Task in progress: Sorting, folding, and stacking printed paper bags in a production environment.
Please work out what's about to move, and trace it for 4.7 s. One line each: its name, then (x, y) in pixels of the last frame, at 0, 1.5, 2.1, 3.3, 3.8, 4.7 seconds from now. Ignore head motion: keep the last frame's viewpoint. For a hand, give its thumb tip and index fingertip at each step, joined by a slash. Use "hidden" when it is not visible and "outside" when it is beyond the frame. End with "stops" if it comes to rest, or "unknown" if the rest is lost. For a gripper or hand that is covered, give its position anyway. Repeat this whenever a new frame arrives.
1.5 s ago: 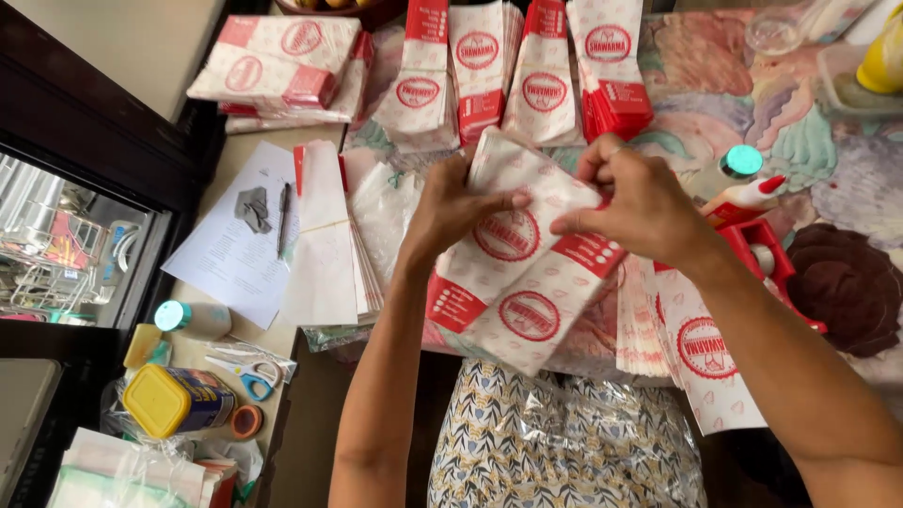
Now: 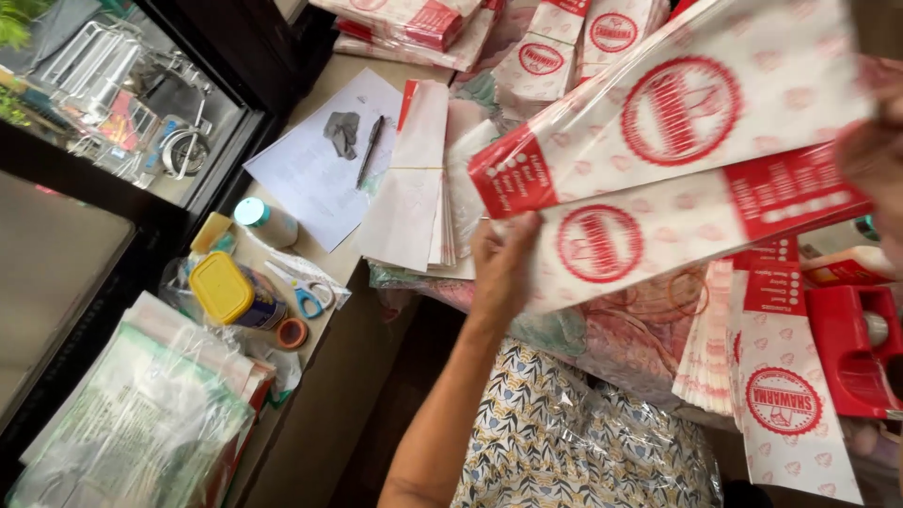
plastic-wrapped pack of shawarma bags: (663, 176) outside outside outside outside outside
stack of shawarma paper bags: (769, 367) (769, 367) (769, 367) (769, 367) (769, 367) (747, 337)
left hand: (536, 218)/(545, 218) (583, 261)/(575, 243) (587, 266)/(582, 257) (578, 260)/(581, 257) (582, 265)/(582, 260) (763, 276)/(716, 242)
right hand: (842, 147)/(855, 110) outside outside outside (738, 34)/(746, 25) (754, 382)/(796, 364)

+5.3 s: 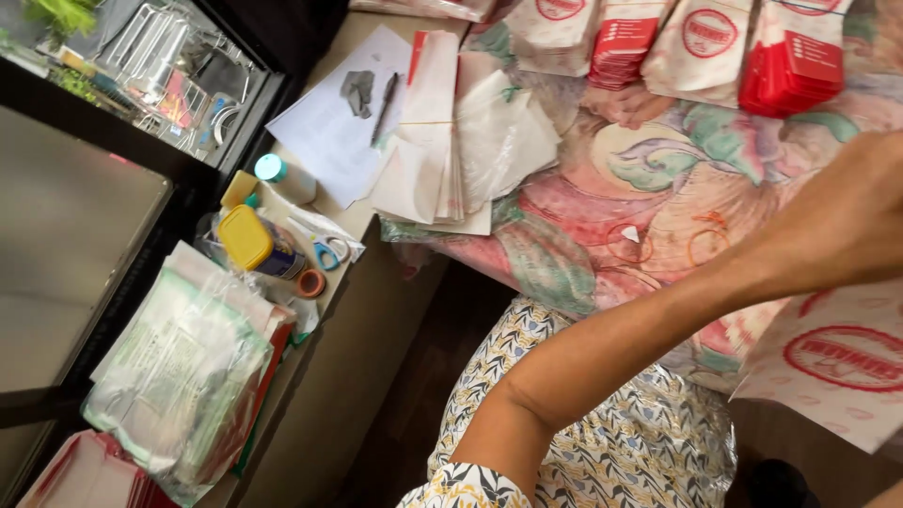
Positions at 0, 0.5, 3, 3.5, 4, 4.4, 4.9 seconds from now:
stack of shawarma paper bags: (832, 353) (706, 157) hidden hidden (860, 426) (851, 415) (850, 429)
clear plastic bag: (663, 430) (663, 430) (663, 430) (644, 334) (670, 275) (654, 222) (649, 218)
left hand: outside (673, 222)/(655, 127) unknown

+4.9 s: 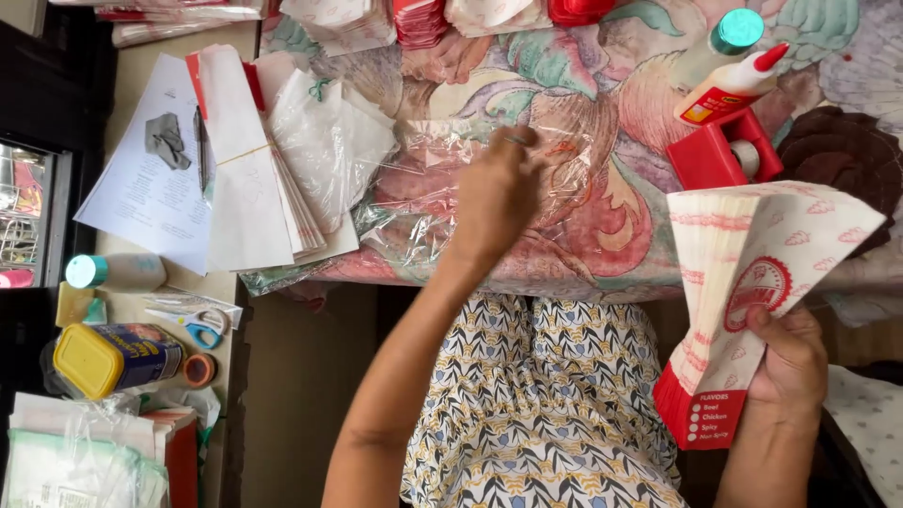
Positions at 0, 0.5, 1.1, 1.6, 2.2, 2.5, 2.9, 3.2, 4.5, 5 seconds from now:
stack of shawarma paper bags: (741, 303) (735, 302) (699, 280) (593, 249) (575, 244) (653, 201) (634, 211) (591, 206) (582, 204) (520, 184)
clear plastic bag: (494, 176) (491, 180) (486, 179) (463, 201) (483, 213) (513, 199) (542, 96) (503, 99) (580, 172) (532, 156)
left hand: (539, 155)/(537, 141) (400, 167)/(391, 168) (406, 172)/(373, 161) (478, 219)/(478, 214) (532, 232)/(492, 227) (429, 186)/(448, 195) (477, 180)/(528, 91) (506, 210)/(576, 99) (625, 271)/(542, 198) (712, 242)/(730, 244)
right hand: (754, 309)/(759, 281) (754, 314)/(763, 271) (718, 291)/(734, 234) (614, 260)/(609, 219) (593, 253)/(604, 200) (652, 217)/(658, 151) (648, 228)/(672, 179) (633, 223)/(625, 207) (597, 204)/(610, 181) (566, 189)/(582, 148)

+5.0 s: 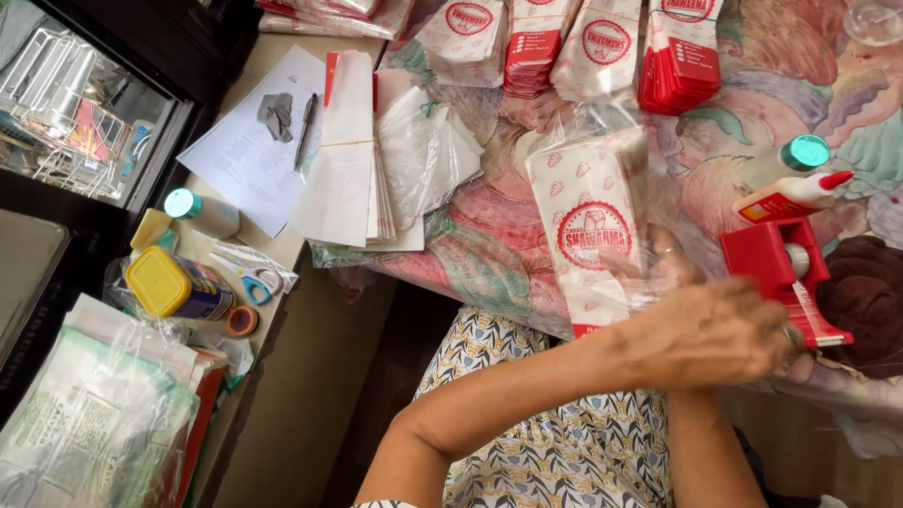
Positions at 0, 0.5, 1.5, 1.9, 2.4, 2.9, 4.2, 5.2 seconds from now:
stack of shawarma paper bags: (593, 240) (587, 230) (540, 204) stops
clear plastic bag: (607, 219) (602, 216) (598, 187) stops
rubber-banded bundle of paper bags: (346, 148) (346, 148) (353, 157) (368, 120) (380, 129) (518, 229) (428, 238) (500, 267)
single shawarma paper bag: hidden hidden hidden hidden hidden hidden (695, 263) (776, 221)
left hand: (763, 335)/(781, 341) (652, 336)/(661, 314) (358, 180)/(322, 168) (328, 171)/(331, 129) (360, 152)/(351, 149) (503, 235)/(477, 209) (416, 223)/(431, 208) (490, 238)/(495, 238)
right hand: (631, 255)/(653, 224) (569, 221)/(588, 172) (614, 267)/(603, 234) (532, 260)/(522, 232) (511, 258)/(504, 242) (538, 255)/(543, 216) (698, 315)/(714, 318) (679, 314)/(685, 318)

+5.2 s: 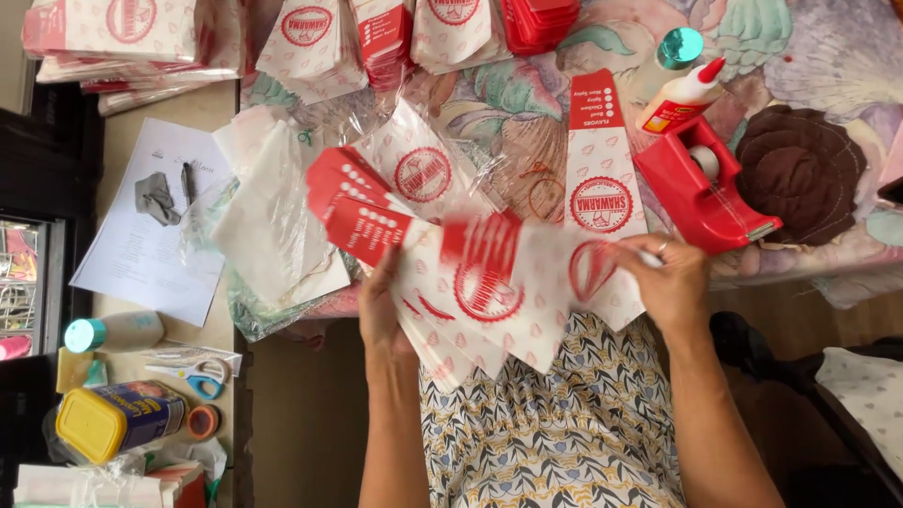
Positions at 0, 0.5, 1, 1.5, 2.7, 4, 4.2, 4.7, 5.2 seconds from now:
rubber-banded bundle of paper bags: (416, 268) (481, 274) (435, 275) (407, 282) (455, 286) (402, 275) (408, 276) (458, 277) (379, 280)
single shawarma paper bag: (550, 265) (581, 193) (581, 193) hidden hidden hidden hidden hidden hidden
single shawarma paper bag: hidden (517, 300) (552, 296) (603, 214) hidden hidden hidden hidden hidden
single shawarma paper bag: hidden hidden hidden hidden hidden (581, 262) (594, 203) (570, 195) hidden
single shawarma paper bag: hidden hidden hidden hidden hidden hidden hidden (490, 291) (599, 203)
left hand: (395, 244)/(406, 239) (452, 255)/(455, 246) (419, 249)/(430, 245) (363, 256)/(384, 248) (433, 253)/(442, 251) (383, 257)/(398, 251) (376, 263)/(404, 240) (423, 253)/(436, 251) (349, 267)/(363, 258)
right hand: (605, 248)/(611, 250) (596, 256)/(606, 245) (584, 279)/(587, 267) (635, 218)/(652, 229) (554, 288)/(557, 265) (621, 246)/(631, 240) (633, 226)/(658, 210) (541, 293)/(548, 288) (649, 231)/(663, 235)

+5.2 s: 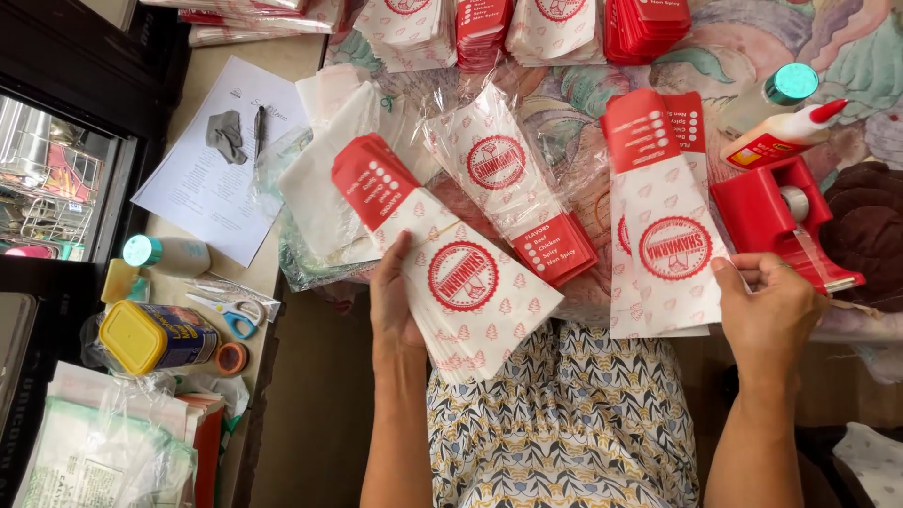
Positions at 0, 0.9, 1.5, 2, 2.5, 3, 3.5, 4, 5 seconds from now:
rubber-banded bundle of paper bags: (437, 254) (516, 272) (434, 272) (511, 270) (444, 265) (472, 272) (382, 258) (381, 245) (401, 232)
black pen: (258, 135) (258, 135) (258, 135) (258, 135) (258, 135) (258, 135) (258, 135) (258, 135) (277, 120)
single shawarma paper bag: hidden (562, 296) (677, 237) (656, 214) hidden hidden hidden hidden hidden
single shawarma paper bag: hidden hidden hidden (565, 301) (646, 245) (660, 215) hidden hidden hidden
single shawarma paper bag: hidden hidden hidden hidden (509, 278) (542, 307) (680, 220) (673, 228) (673, 228)
left hand: (414, 235)/(424, 230) (476, 239)/(489, 235) (377, 236)/(396, 233) (462, 233)/(482, 226) (387, 236)/(411, 234) (425, 241)/(446, 233) (341, 252)/(370, 226) (379, 233)/(393, 219) (374, 242)/(369, 217)
right hand: (713, 261)/(727, 268) (623, 295)/(628, 286) (742, 264)/(752, 260) (604, 298)/(620, 281) (700, 254)/(701, 242) (601, 288)/(604, 259) (707, 239)/(738, 227) (455, 335)/(427, 286) (249, 162)/(248, 171)

